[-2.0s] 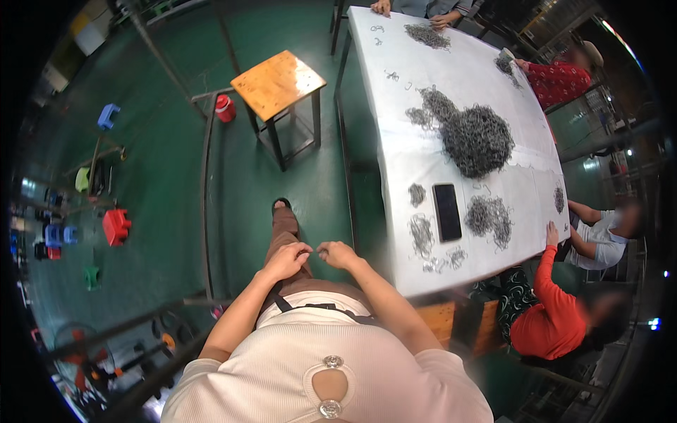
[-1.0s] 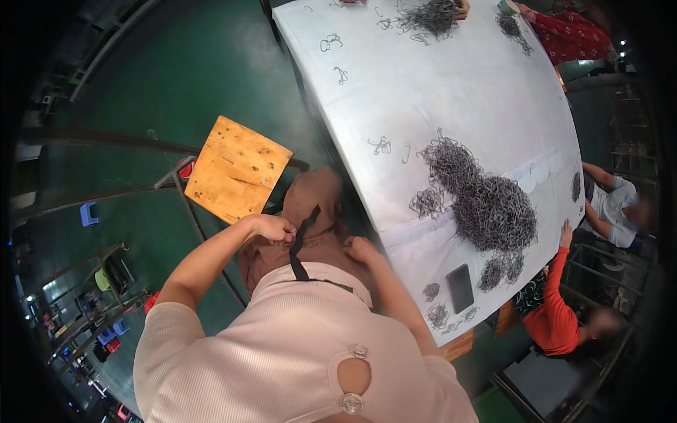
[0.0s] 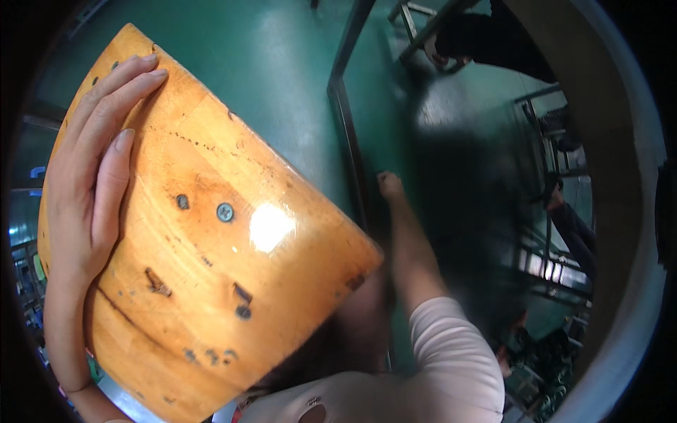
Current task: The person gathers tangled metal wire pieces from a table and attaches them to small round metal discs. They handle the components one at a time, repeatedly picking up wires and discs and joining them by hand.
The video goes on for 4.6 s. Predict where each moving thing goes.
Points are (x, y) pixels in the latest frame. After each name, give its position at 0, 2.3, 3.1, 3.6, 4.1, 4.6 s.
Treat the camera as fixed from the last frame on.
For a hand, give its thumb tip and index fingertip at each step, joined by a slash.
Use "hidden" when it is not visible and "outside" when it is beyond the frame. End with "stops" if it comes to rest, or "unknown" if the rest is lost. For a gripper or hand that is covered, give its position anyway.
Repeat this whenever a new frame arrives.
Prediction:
left hand: (114, 137)/(148, 79) (110, 113)/(133, 73) (187, 293)/(186, 244) (297, 421)/(329, 388) unknown
right hand: (377, 177)/(379, 177) (390, 266)/(395, 266) (611, 346)/(607, 342) (619, 283)/(619, 275) (621, 262)/(628, 230) (607, 318)/(617, 326)

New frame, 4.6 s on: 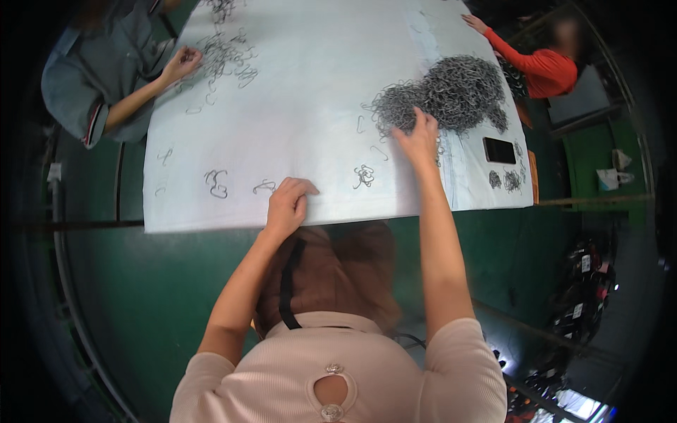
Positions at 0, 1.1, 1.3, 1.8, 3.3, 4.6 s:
large tangle of wire hooks: (462, 92) (449, 101) (449, 98) (474, 80) (461, 92) (469, 91)
left hand: (300, 196)/(312, 192) (294, 203)/(303, 203) (293, 202)/(303, 202) (295, 199)/(305, 199) (406, 127)/(402, 105) (415, 90)/(417, 78)
right hand: (395, 130)/(414, 107) (456, 73)/(483, 68) (454, 70)/(480, 71) (500, 52)/(512, 49) (485, 72)/(501, 64) (451, 165)/(456, 154)

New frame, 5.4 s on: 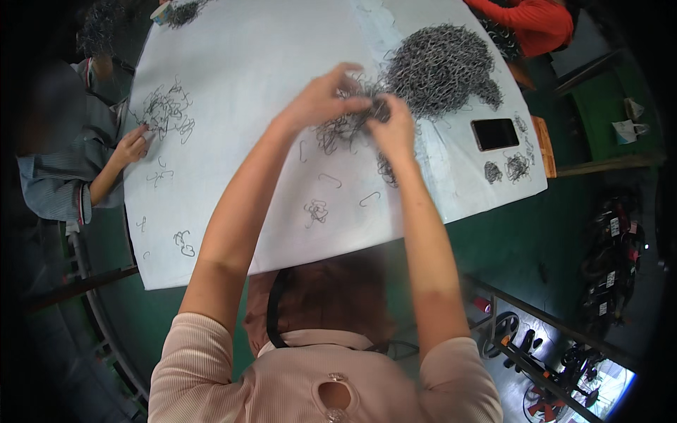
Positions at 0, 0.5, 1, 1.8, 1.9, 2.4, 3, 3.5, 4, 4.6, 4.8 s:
smaller tangle of wire hooks: (358, 114) (377, 99) (378, 109) stops
small cluster of silver wire hooks: (316, 211) (316, 211) (312, 214) (259, 221) stops
left hand: (363, 101)/(360, 71) (315, 135)/(325, 118) (251, 180)/(254, 164) (231, 227)/(239, 219) (230, 227)/(239, 222) (238, 235)/(243, 227) (185, 265)/(182, 258) (200, 257)/(195, 254) (181, 249)/(177, 245) (220, 241)/(216, 240) (251, 221)/(251, 217)
right hand: (365, 122)/(379, 98) (393, 92)/(397, 81) (310, 230)/(314, 197) (317, 151)/(324, 131) (321, 146)/(327, 131) (298, 105)/(299, 96) (210, 193)/(210, 190) (192, 227)/(192, 222) (200, 235)/(197, 233) (242, 179)/(243, 173) (279, 179)/(280, 173)

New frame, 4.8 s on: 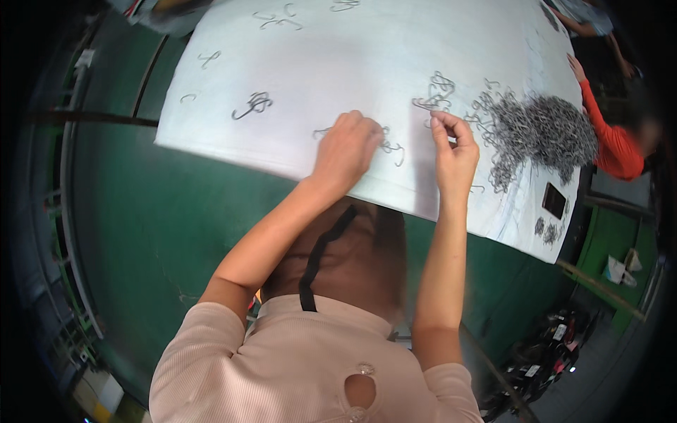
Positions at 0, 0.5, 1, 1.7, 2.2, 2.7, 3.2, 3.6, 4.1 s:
left hand: (373, 136)/(374, 132) (294, 138)/(303, 121) (292, 148)/(305, 132) (290, 147)/(305, 132) (290, 148)/(304, 134) (293, 146)/(307, 135) (302, 151)/(323, 131) (299, 148)/(315, 130) (298, 147)/(312, 132)
right hand: (435, 121)/(434, 116) (417, 108)/(418, 95) (481, 129)/(483, 110) (491, 127)/(485, 105) (458, 104)/(460, 97) (438, 103)/(443, 104) (439, 106)/(444, 108) (392, 121)/(395, 124) (408, 82)/(409, 80)

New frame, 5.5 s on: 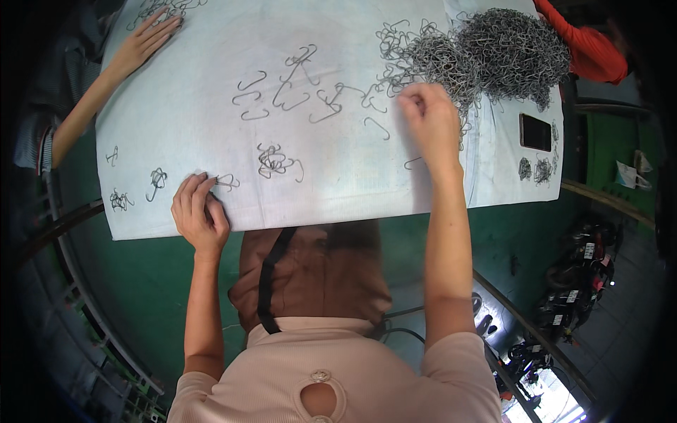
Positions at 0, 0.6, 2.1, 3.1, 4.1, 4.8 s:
smaller tangle of wire hooks: (444, 66) (444, 66) (452, 85) (452, 82) (463, 77) (463, 77)
right hand: (405, 101)/(405, 94) (296, 146)/(294, 142) (467, 83)/(478, 64) (459, 73)/(460, 58) (394, 32)/(416, 19) (375, 68)/(381, 58)

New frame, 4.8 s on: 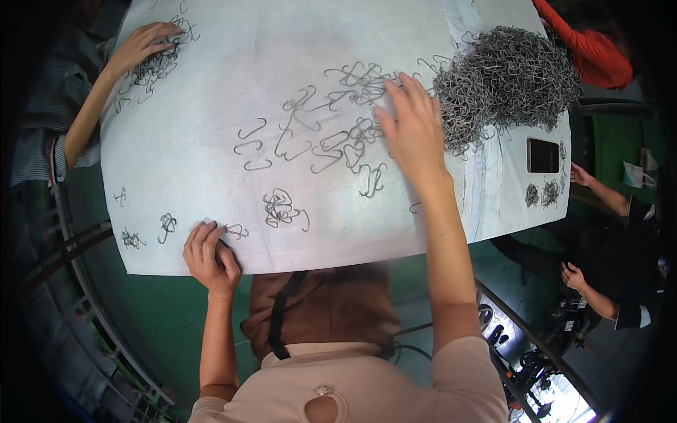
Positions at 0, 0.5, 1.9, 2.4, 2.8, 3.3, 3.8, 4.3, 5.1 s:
smaller tangle of wire hooks: (463, 104) (458, 103) (472, 127) stops
left hand: (217, 246)/(220, 229) (218, 247)/(221, 229) (213, 246)/(217, 230) (224, 239)/(219, 223) (203, 246)/(197, 232) (198, 234)/(197, 219) (196, 235)/(196, 218) (203, 240)/(205, 224) (206, 243)/(210, 228)
right hand: (376, 107)/(382, 95) (449, 103)/(466, 89) (426, 103)/(427, 96) (445, 106)/(446, 97) (448, 119)/(449, 117) (502, 180)/(503, 172) (553, 195)/(562, 193) (401, 151)/(403, 135) (403, 146)/(404, 131)

